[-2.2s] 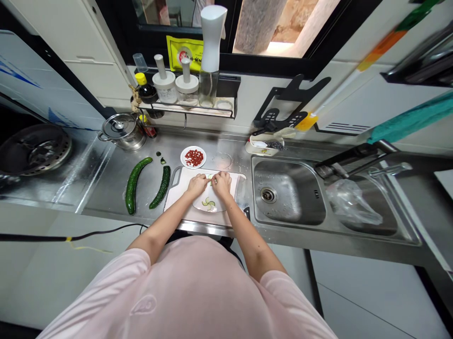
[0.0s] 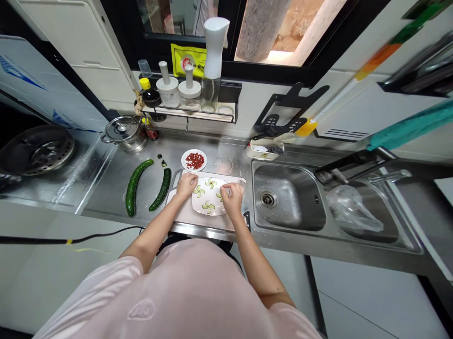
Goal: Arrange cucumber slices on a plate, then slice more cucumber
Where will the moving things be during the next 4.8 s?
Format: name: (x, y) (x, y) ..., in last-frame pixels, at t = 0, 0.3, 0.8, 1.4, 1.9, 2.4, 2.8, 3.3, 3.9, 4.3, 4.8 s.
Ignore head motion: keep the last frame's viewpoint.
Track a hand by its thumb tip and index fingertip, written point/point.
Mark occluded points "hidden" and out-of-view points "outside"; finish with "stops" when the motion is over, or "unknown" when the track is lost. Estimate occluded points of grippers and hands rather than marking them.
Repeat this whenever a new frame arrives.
small red chili slice: hidden hidden hidden hidden (194, 166) (203, 168) (210, 175) (215, 179) (219, 183) (219, 193) (220, 195)
left hand: (196, 180)/(198, 178) (189, 172)/(190, 170) (194, 168)/(193, 168) (194, 167)/(191, 166) (194, 167)/(193, 168) (202, 169)/(203, 170) (209, 174)/(209, 176) (215, 182)/(215, 184) (217, 184)/(218, 183) (216, 196)/(219, 196) (216, 198)/(221, 197)
right hand: (224, 188)/(223, 189) (224, 196)/(223, 198) (226, 197)/(225, 199) (230, 197)/(230, 199) (229, 197)/(228, 200) (227, 190)/(227, 191) (221, 182)/(220, 181) (218, 185)/(217, 184) (225, 187)/(223, 187) (226, 194)/(226, 195) (225, 195)/(225, 197)

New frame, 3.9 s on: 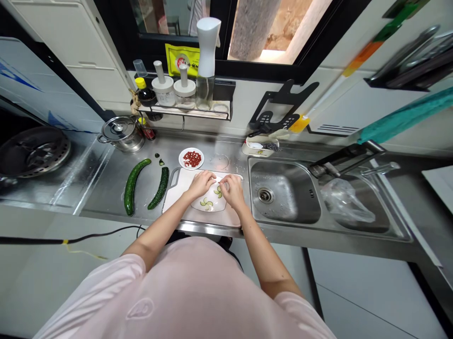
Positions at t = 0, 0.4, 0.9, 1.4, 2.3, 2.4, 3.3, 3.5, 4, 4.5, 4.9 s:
small red chili slice: (216, 180) (217, 190) stops
left hand: (214, 181)/(215, 180) (214, 193)/(216, 193) stops
right hand: (222, 183)/(220, 184) (224, 191)/(224, 192) stops

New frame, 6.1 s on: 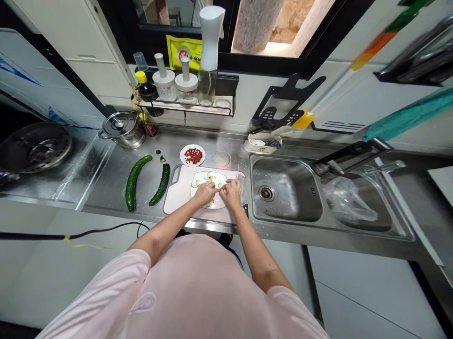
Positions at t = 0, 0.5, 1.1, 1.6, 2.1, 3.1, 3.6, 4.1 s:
left hand: (215, 192)/(219, 191) (215, 191)/(220, 189) (215, 191)/(220, 189) (213, 189)/(219, 186) (197, 175)/(201, 172) (187, 161)/(190, 160) (189, 160)/(190, 160) (188, 158)/(188, 158)
right hand: (223, 189)/(222, 190) (222, 189)/(221, 190) (225, 189)/(224, 188) (224, 188)/(224, 188) (224, 195)/(222, 195) (226, 198)/(225, 198) stops

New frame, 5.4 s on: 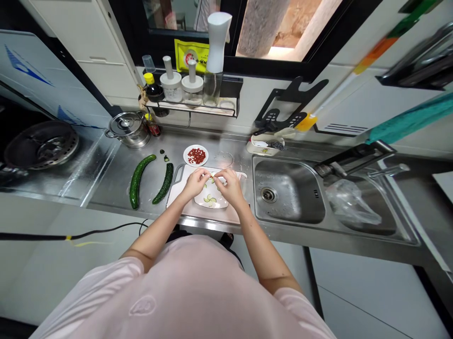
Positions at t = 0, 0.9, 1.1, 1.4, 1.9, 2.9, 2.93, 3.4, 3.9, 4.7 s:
small red chili slice: (212, 175) (212, 180) (213, 190) (211, 197) stops
left hand: (209, 175)/(210, 177) (209, 182)/(212, 182) (207, 186)/(209, 185) (206, 192)/(207, 191) (206, 200)/(209, 200) (207, 202)/(210, 201) (206, 202)/(210, 201) (206, 202)/(209, 201) (206, 202)/(209, 200) (205, 199)/(209, 197)
right hand: (216, 178)/(214, 179) (216, 185)/(215, 187) (216, 191)/(215, 192) (214, 198)/(214, 200) (213, 199)/(212, 201) (213, 199)/(213, 200) (213, 199)/(213, 199) (212, 198)/(213, 199) (213, 198)/(214, 199) (218, 195)/(218, 197)

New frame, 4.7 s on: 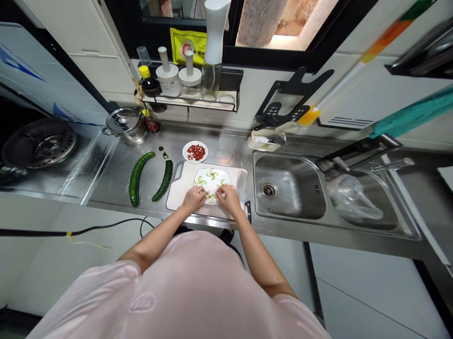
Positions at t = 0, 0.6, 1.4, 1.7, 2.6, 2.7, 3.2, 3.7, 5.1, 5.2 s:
small red chili slice: hidden hidden hidden hidden hidden (189, 155) (195, 152) (204, 163) (207, 174) (207, 174)
left hand: (204, 196)/(209, 194) (194, 174)/(196, 170) (190, 159)/(194, 158) (190, 158)/(191, 158) (189, 156)/(190, 158) (189, 156)/(189, 158) (198, 153)/(196, 154) (207, 164)/(205, 166) (208, 174)/(206, 175) (207, 174)/(205, 176)
right hand: (218, 192)/(218, 194) (220, 193)/(219, 194) (222, 193)/(221, 194) (222, 193)/(221, 194) (223, 192)/(222, 193) (223, 192)/(222, 193) (222, 190)/(221, 191) (217, 175)/(214, 175) (210, 176)/(209, 177) (210, 176)/(209, 177)

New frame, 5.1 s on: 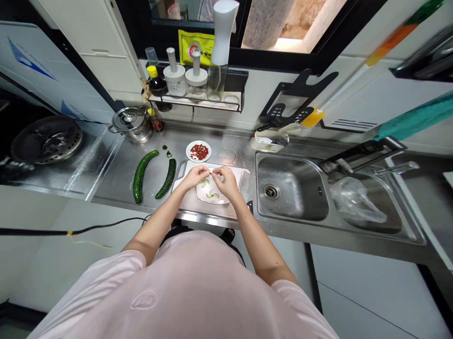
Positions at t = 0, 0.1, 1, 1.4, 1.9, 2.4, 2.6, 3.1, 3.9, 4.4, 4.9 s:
small red chili slice: (211, 172) (211, 173) (205, 178) stops
left hand: (212, 172)/(210, 174) (211, 172)/(209, 174) (198, 176)/(198, 174) (197, 179)/(197, 175) (199, 180)/(199, 174) stops
right hand: (214, 175)/(213, 175) (214, 174)/(213, 176) (207, 178)/(206, 180) stops

